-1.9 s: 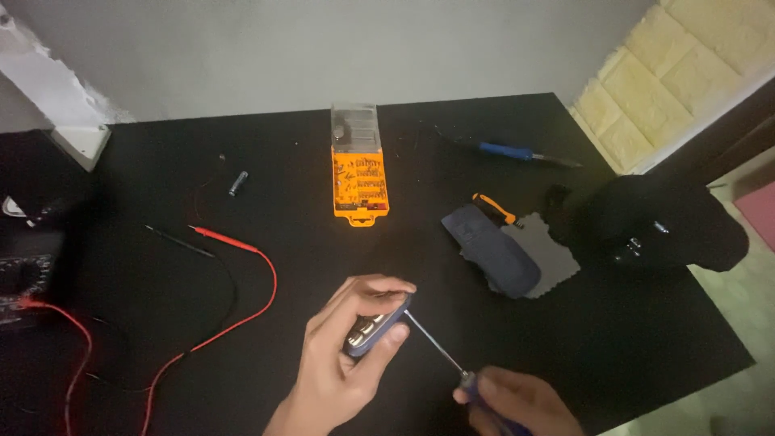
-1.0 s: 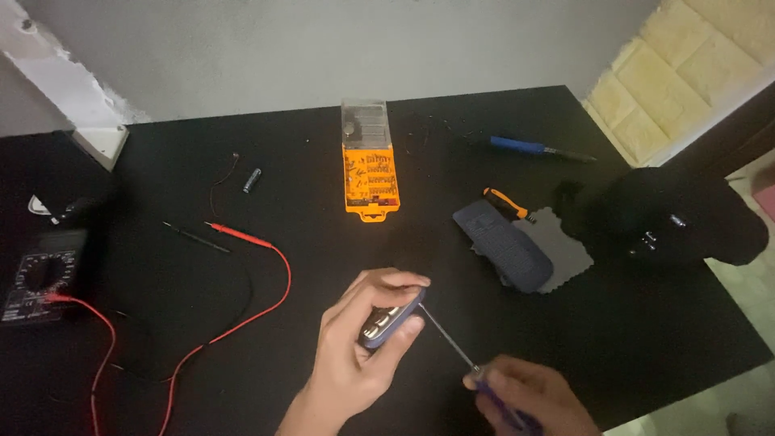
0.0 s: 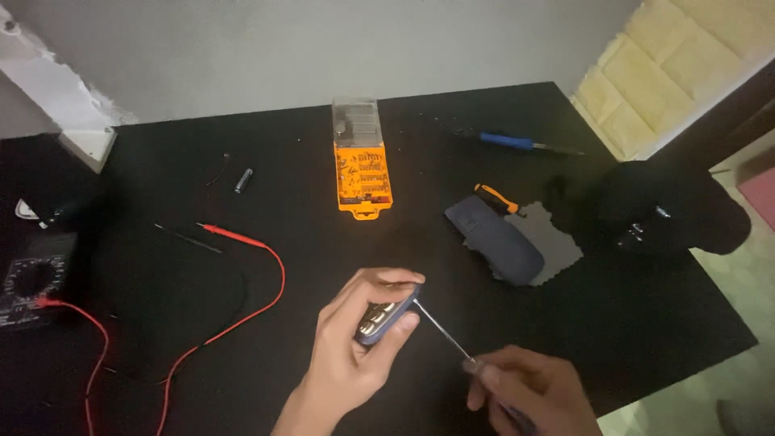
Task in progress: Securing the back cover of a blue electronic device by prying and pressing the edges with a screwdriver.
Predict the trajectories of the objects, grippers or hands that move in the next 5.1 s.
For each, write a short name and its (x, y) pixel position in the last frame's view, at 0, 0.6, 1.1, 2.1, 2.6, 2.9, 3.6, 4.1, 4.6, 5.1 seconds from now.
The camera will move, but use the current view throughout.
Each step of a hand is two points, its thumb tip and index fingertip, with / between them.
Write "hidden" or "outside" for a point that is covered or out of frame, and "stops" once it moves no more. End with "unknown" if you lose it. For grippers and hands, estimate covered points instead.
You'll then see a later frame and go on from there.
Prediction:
blue calculator: (389, 315) (344, 295) (361, 308) (358, 293) (359, 299) (360, 299) (358, 297) (359, 296) (364, 296) (366, 299)
blue and grey screwdriver: (478, 367) (491, 361) (518, 223) (442, 202) (430, 202) (431, 202) (430, 200) (435, 201) (428, 227) (424, 241)
left hand: (413, 316)/(409, 305) (331, 244)/(335, 236) (365, 281)/(375, 244) (361, 268)/(369, 230) (361, 271)/(371, 239) (361, 272)/(370, 237) (362, 270)/(369, 234) (361, 269)/(366, 234) (365, 263)/(366, 250) (363, 262)/(364, 245)
right hand: (479, 365)/(461, 370) (490, 356)/(465, 360) (529, 258)/(514, 215) (434, 197)/(432, 198) (420, 201)/(417, 199) (421, 199)/(418, 198) (421, 196)/(418, 197) (430, 197)/(426, 195) (422, 223)/(417, 223) (423, 237)/(417, 235)

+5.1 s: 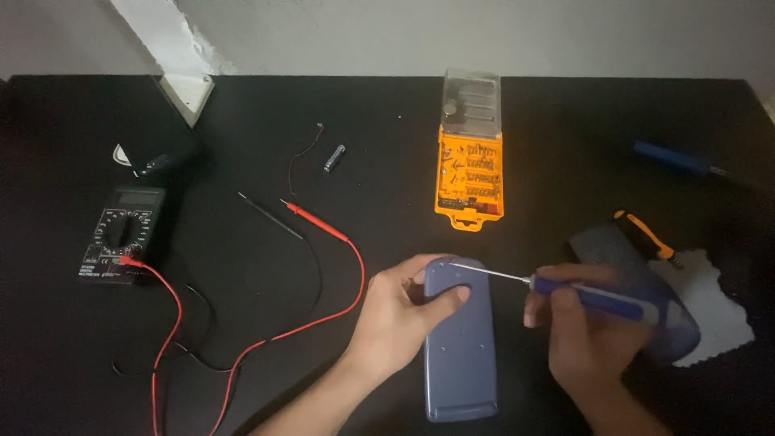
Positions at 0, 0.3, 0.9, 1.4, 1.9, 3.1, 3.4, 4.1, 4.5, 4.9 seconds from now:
blue and grey screwdriver: (553, 288) (549, 289) (545, 288) (545, 286) (545, 285) (544, 282) (542, 252) (504, 234) (516, 247) (509, 249)
right hand: (554, 283)/(543, 276) (547, 291)/(538, 278) (542, 288)/(531, 275) (542, 284)/(529, 274) (541, 280)/(532, 271) (536, 284)/(526, 273) (525, 249)/(520, 248) (540, 219)/(530, 182) (521, 216)/(563, 212) (554, 254)/(519, 206)

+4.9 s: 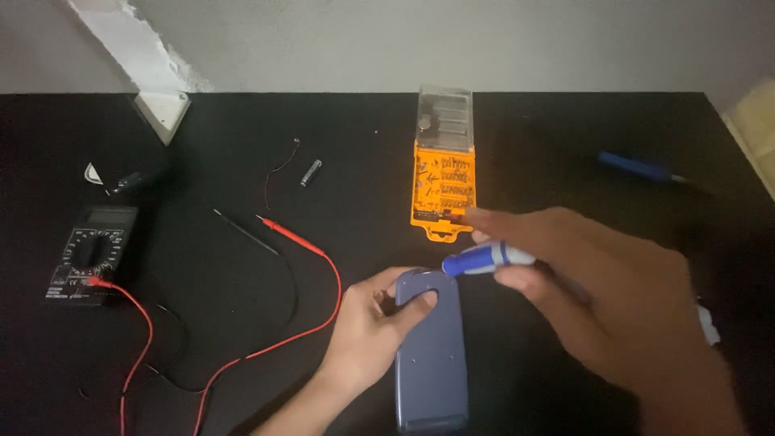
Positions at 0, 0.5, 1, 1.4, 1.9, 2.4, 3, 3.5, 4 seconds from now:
blue and grey screwdriver: (466, 263) (473, 250) (474, 243) (474, 240) (476, 236) (467, 245) (455, 249) (467, 277) (551, 320)
left hand: (433, 295)/(436, 284) (432, 294)/(435, 281) (433, 293)/(437, 280) (432, 293)/(436, 280) (433, 294)/(436, 282) (433, 296)/(435, 280) (434, 294)/(437, 281) (429, 293)/(433, 282) (430, 315)/(426, 273)
right hand: (506, 268)/(475, 222) (539, 235)/(508, 217) (541, 219)/(514, 197) (539, 215)/(519, 193) (532, 189)/(522, 164) (524, 220)/(520, 186) (498, 236)/(480, 197) (540, 306)/(485, 265) (611, 341)/(597, 308)

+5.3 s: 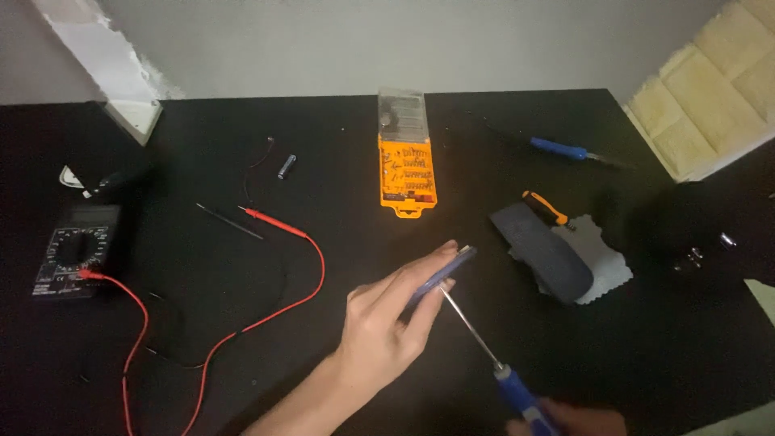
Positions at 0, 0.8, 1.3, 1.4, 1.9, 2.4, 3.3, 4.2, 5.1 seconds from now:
blue calculator: (442, 275) (458, 285) (462, 284) (462, 284) (465, 284) (468, 286) (467, 290) (469, 293) (475, 298)
blue and grey screwdriver: (507, 380) (513, 392) (512, 392) (510, 393) (512, 393) (514, 396) (501, 398) (511, 401) (505, 405)
left hand: (446, 284)/(452, 257) (453, 292)/(461, 267) (455, 292)/(466, 269) (454, 292)/(465, 270) (457, 293)/(469, 268) (461, 293)/(471, 271) (461, 297)/(472, 276) (462, 300)/(476, 282) (466, 307)/(481, 284)
right hand: (546, 408)/(531, 415) (513, 411)/(501, 405) (529, 418)/(512, 406) (527, 420)/(511, 410) (530, 411)/(517, 396) (529, 413)/(512, 402) (517, 415)/(506, 394) (491, 421)/(515, 397) (500, 414)/(490, 416)

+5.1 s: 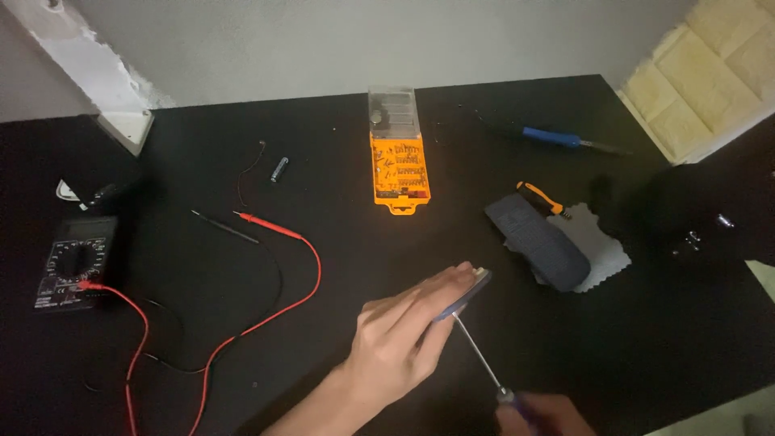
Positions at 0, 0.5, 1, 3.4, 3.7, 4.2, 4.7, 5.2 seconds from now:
blue calculator: (463, 296) (459, 295) (466, 297) (449, 277) (452, 284) (456, 286) (447, 281) (449, 285)
blue and grey screwdriver: (507, 398) (508, 397) (509, 404) hidden (493, 383) (484, 388) (488, 387) (493, 387)
left hand: (453, 305)/(468, 282) (452, 301)/(466, 281) (456, 300)/(470, 285) (445, 286)/(458, 270) (442, 290)/(457, 273) stops
right hand: (503, 408)/(492, 411) (472, 421)/(474, 431) (493, 410)/(500, 431) unknown

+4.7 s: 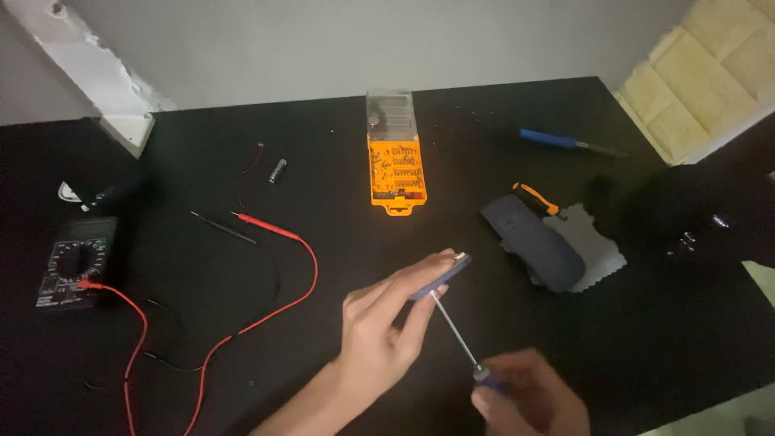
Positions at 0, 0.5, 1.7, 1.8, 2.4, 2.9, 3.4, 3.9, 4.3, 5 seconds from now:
blue calculator: (442, 277) (444, 281) (418, 268) (396, 267) (385, 264) stops
blue and grey screwdriver: (486, 385) (491, 385) (485, 374) (520, 351) (498, 174) (471, 230) (451, 229) (451, 226) (477, 219) (473, 234)
left hand: (439, 287)/(449, 269) (439, 289)/(450, 271) (420, 278)/(421, 251) (395, 256)/(390, 230) (382, 246)/(356, 209) (371, 236)/(354, 208) (369, 239)/(343, 199) (372, 244)/(360, 208) stops

